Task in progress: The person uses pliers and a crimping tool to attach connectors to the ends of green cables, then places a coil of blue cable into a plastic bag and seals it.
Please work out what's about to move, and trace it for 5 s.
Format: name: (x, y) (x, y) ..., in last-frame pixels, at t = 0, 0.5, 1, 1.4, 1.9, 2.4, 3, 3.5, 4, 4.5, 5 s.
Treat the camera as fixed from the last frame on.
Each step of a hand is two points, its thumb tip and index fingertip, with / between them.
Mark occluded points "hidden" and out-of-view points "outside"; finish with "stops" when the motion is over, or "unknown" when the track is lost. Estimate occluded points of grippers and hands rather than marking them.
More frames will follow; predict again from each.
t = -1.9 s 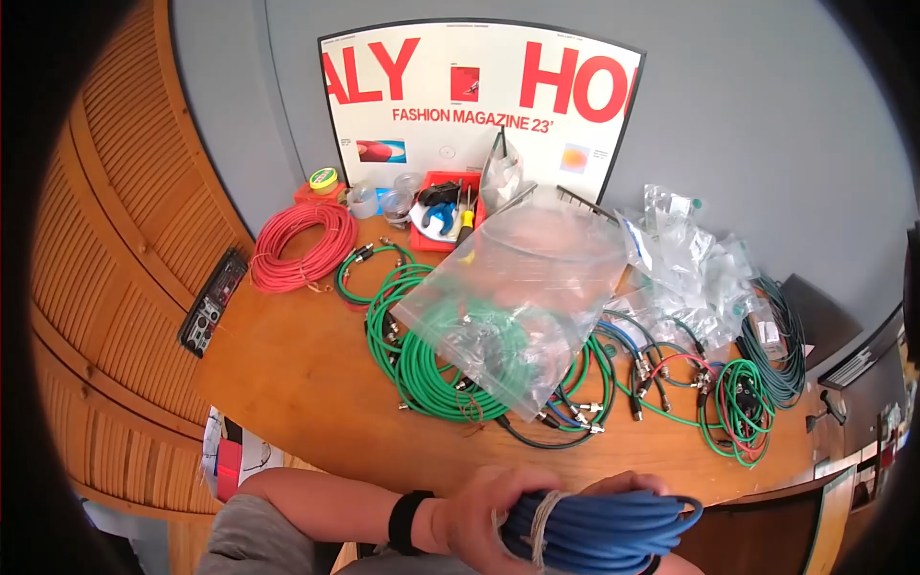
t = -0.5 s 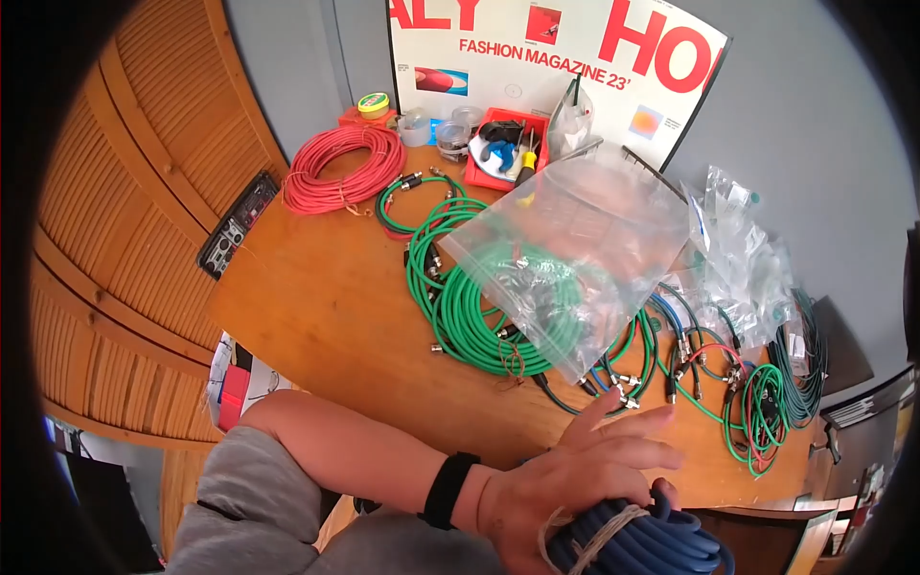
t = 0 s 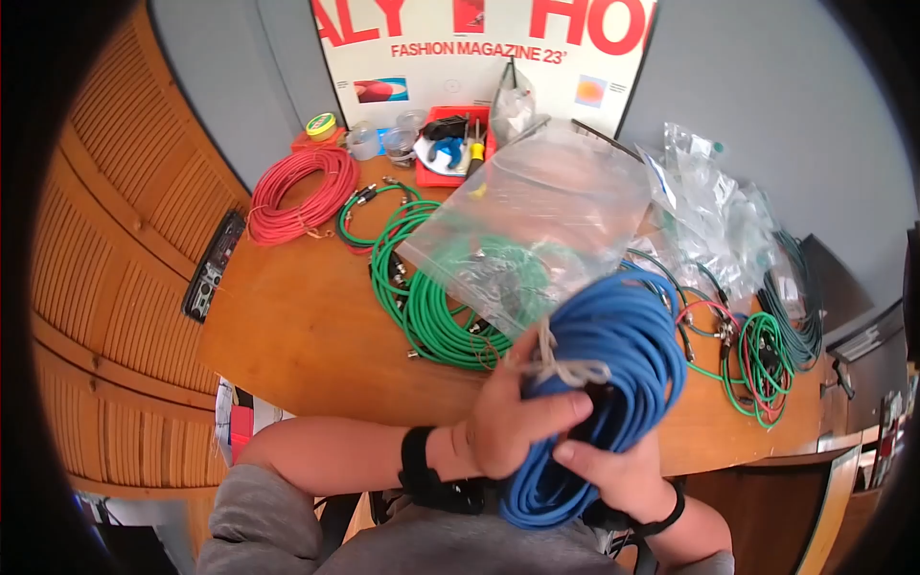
coil of blue cable: (598, 395) (600, 409) (636, 497) (621, 490) (605, 419) (606, 415) (592, 426) (601, 438) (617, 441) (611, 435) (567, 446)
large clear zip bag: (529, 227) (529, 227) (529, 227) (529, 227) (529, 227) (529, 227) (529, 227) (529, 227) (529, 227) (539, 229) (599, 247)
left hand: (580, 404)/(585, 336) (563, 428)/(580, 342) (616, 454)/(614, 422) (595, 513)/(620, 385) (601, 405)/(609, 334) (586, 424)/(593, 338) (582, 437)/(592, 404) (562, 478)/(597, 386) (593, 488)/(607, 356) (436, 270)/(452, 259) (560, 319)/(562, 310)
right hand: (557, 456)/(572, 387) (607, 504)/(583, 407) (558, 545)/(551, 454) (561, 536)/(554, 440) (590, 510)/(568, 421) (620, 491)/(564, 422) (586, 494)/(547, 416) (628, 515)/(560, 431) (608, 537)/(535, 471) (656, 490)/(558, 440) (602, 502)/(536, 450)

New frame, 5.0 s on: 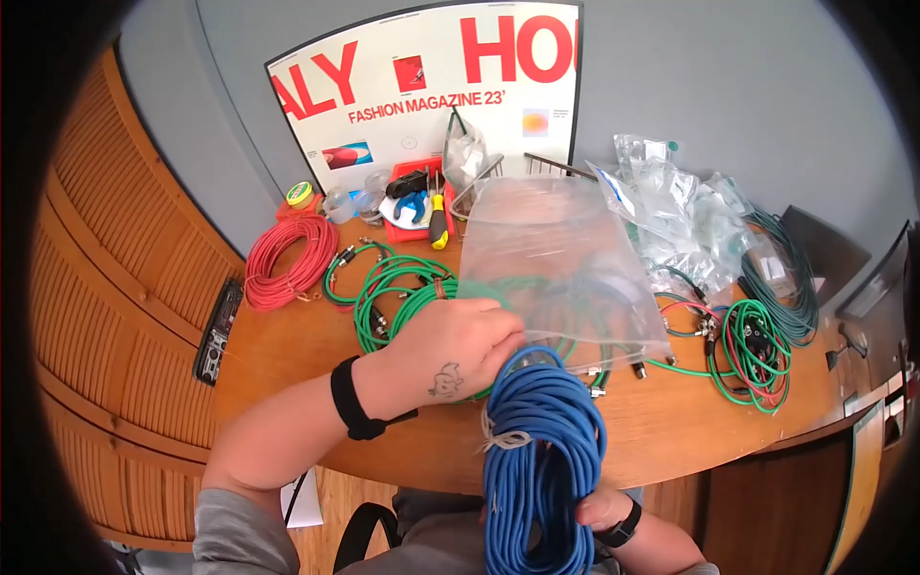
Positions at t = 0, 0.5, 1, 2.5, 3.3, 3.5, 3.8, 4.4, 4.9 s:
coil of blue cable: (542, 463) (549, 467) (545, 466) (622, 498) (535, 317) (554, 242) (634, 226) (620, 310) (620, 261)
large clear zip bag: (556, 273) (552, 306) (533, 343) (631, 408) (547, 239) (561, 251) (603, 198) (591, 265) (572, 275)
left hand: (510, 348)/(510, 340) (506, 433)/(527, 419) (433, 430)/(438, 379) (554, 545)/(587, 481) (456, 265)/(513, 267) (453, 183)/(523, 232) (510, 192)/(520, 195) (517, 209)/(513, 178) (422, 177)/(448, 171)
right hand: (579, 512)/(518, 471) (578, 493)/(527, 481) (581, 518)/(527, 490) (639, 507)/(624, 472) (588, 351)/(616, 337) (628, 255)/(676, 306) (664, 28)/(740, 142) (751, 187)/(741, 141) (735, 172)/(718, 146)

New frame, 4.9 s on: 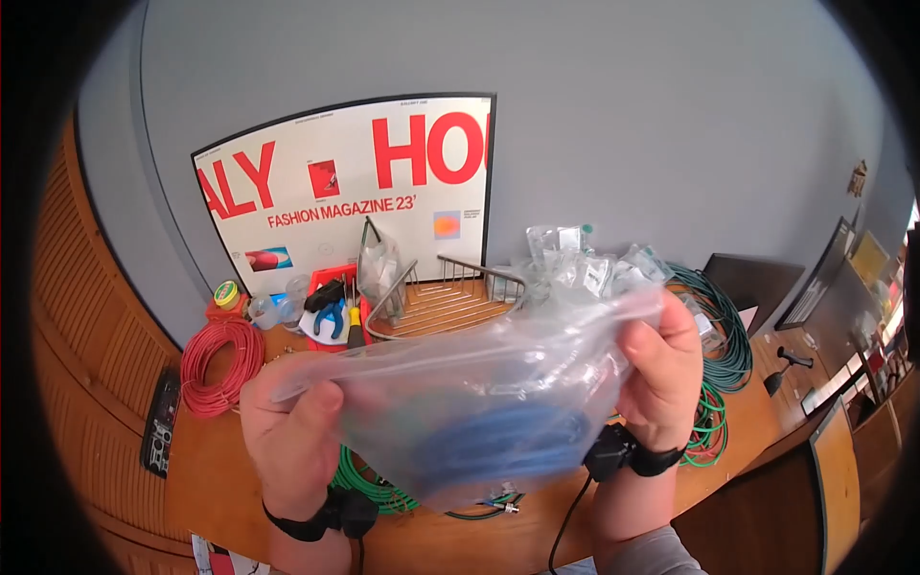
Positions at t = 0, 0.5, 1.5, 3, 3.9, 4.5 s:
coil of blue cable: (500, 448) (514, 416) (439, 485) (432, 500) (451, 483) (457, 478)
large clear zip bag: (482, 402) (496, 361) (441, 421) (451, 433) stops
left hand: (318, 382)/(345, 355) (439, 400)/(435, 354) (359, 353)/(386, 345) (438, 422)/(450, 398) (342, 376)/(375, 356) (358, 373)/(378, 352)
right hand: (630, 326)/(614, 294) (632, 279)/(618, 265) (561, 320)/(548, 319) (462, 438)/(449, 418) (576, 341)/(570, 335) (560, 349)/(560, 330)

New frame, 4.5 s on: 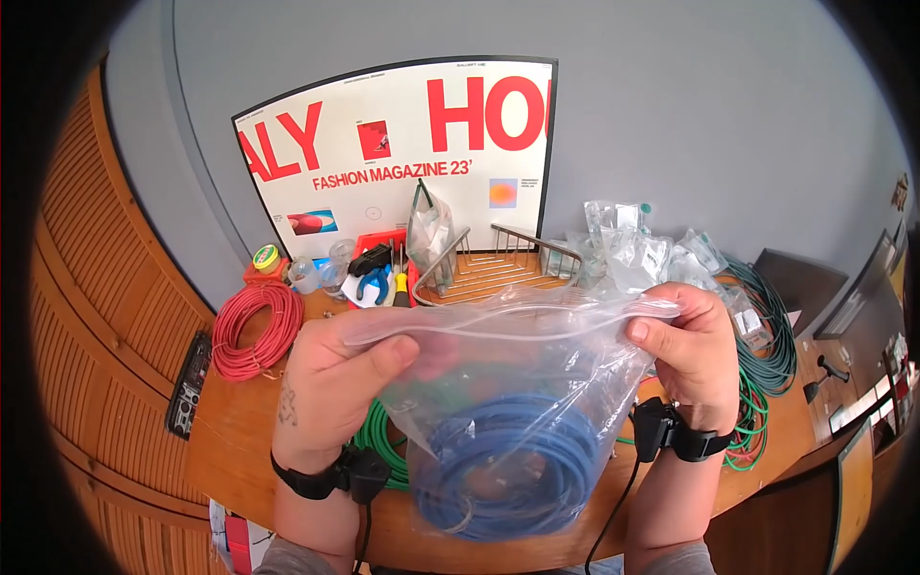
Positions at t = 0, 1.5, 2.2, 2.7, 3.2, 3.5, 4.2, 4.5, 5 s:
coil of blue cable: (509, 466) (490, 459) (494, 467) (493, 486) (491, 476) (500, 482) (501, 464) (503, 469) (501, 482)
large clear zip bag: (509, 407) (489, 397) (502, 440) (504, 442) (498, 435) (505, 439) stops
left hand: (409, 339)/(432, 316) (369, 329)/(404, 314) (468, 425)/(482, 391) (500, 450)/(511, 411) (480, 438)/(475, 405) (496, 434)/(496, 413) (467, 404)/(464, 386) (490, 422)/(479, 402) (500, 434)/(495, 404)
right hand: (633, 327)/(633, 306) (689, 293)/(663, 292) (520, 446)/(565, 338) (516, 445)/(552, 407) (527, 438)/(556, 412) (525, 436)/(545, 412) (545, 418)/(580, 377) (543, 424)/(559, 389) (539, 428)/(549, 397)

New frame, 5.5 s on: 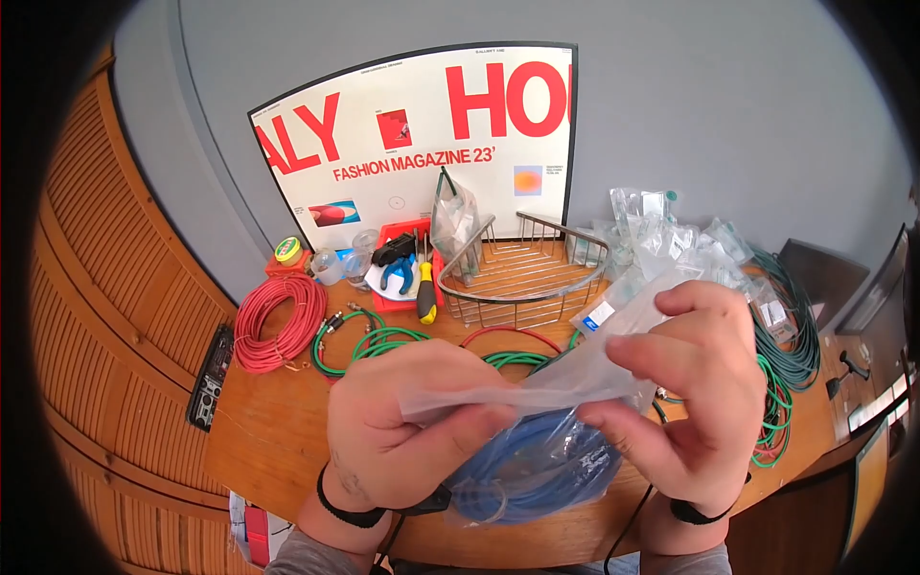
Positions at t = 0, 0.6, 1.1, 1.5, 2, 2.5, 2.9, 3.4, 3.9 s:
coil of blue cable: (535, 466) (538, 473) (533, 473) (541, 458) (547, 466) (524, 447) (557, 480) (584, 562) outside
large clear zip bag: (543, 417) (552, 421) (540, 422) (548, 412) (553, 418) (526, 413) (556, 424) (583, 518) (546, 553)
left hand: (500, 413)/(500, 388) (532, 436)/(522, 414) (526, 421)/(517, 398) (522, 411)/(515, 390) (535, 426)/(516, 405) (488, 382)/(483, 362) (433, 396)/(456, 380) (380, 494)/(413, 456) (382, 545)/(401, 484)
right hand: (583, 420)/(620, 366) (586, 438)/(600, 394) (569, 417)/(571, 389) (593, 406)/(600, 365) (592, 416)/(595, 381) (596, 384)/(646, 278) (709, 306)/(691, 276) (743, 437)/(743, 396) (715, 468)/(709, 451)

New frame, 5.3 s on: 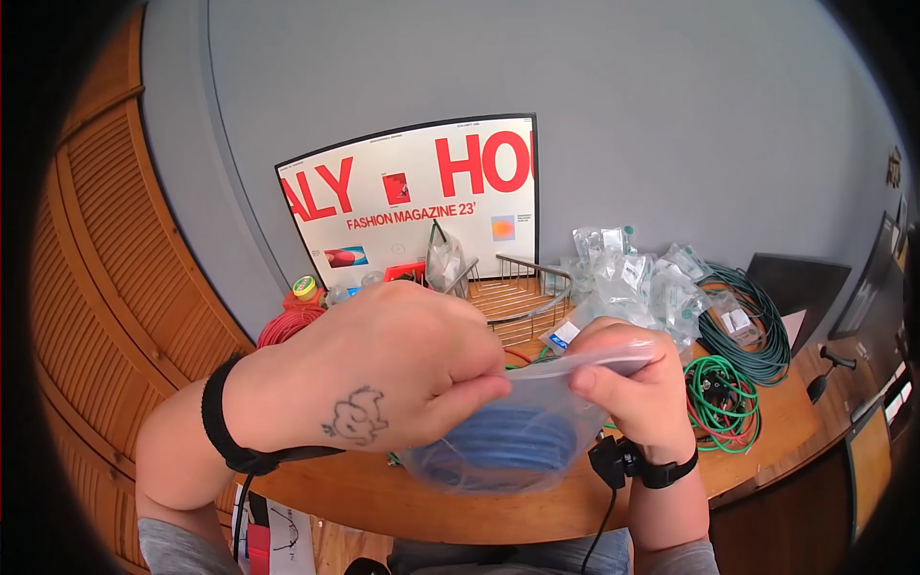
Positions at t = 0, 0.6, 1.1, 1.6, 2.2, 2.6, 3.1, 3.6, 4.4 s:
coil of blue cable: (500, 447) (503, 449) (468, 448) (467, 448) (473, 452) (456, 451) (448, 455) (446, 456) (457, 436)
large clear zip bag: (510, 421) (512, 429) (497, 408) (493, 427) (479, 434) (464, 430) (456, 427) (450, 429) (467, 409)
left hand: (490, 394)/(475, 384) (508, 385)/(506, 375) (476, 370)/(471, 362) (467, 394)/(464, 383) (459, 400)/(449, 390) (432, 389)/(415, 378) (414, 400)/(372, 387) (392, 402)/(332, 380) (431, 372)/(414, 359)
right hand: (575, 381)/(568, 361) (551, 382)/(553, 363) (608, 391)/(614, 291) (557, 398)/(559, 376) (545, 400)/(543, 377) (540, 385)/(552, 368) (558, 380)/(620, 373) (560, 387)/(620, 365) (556, 362)/(583, 320)

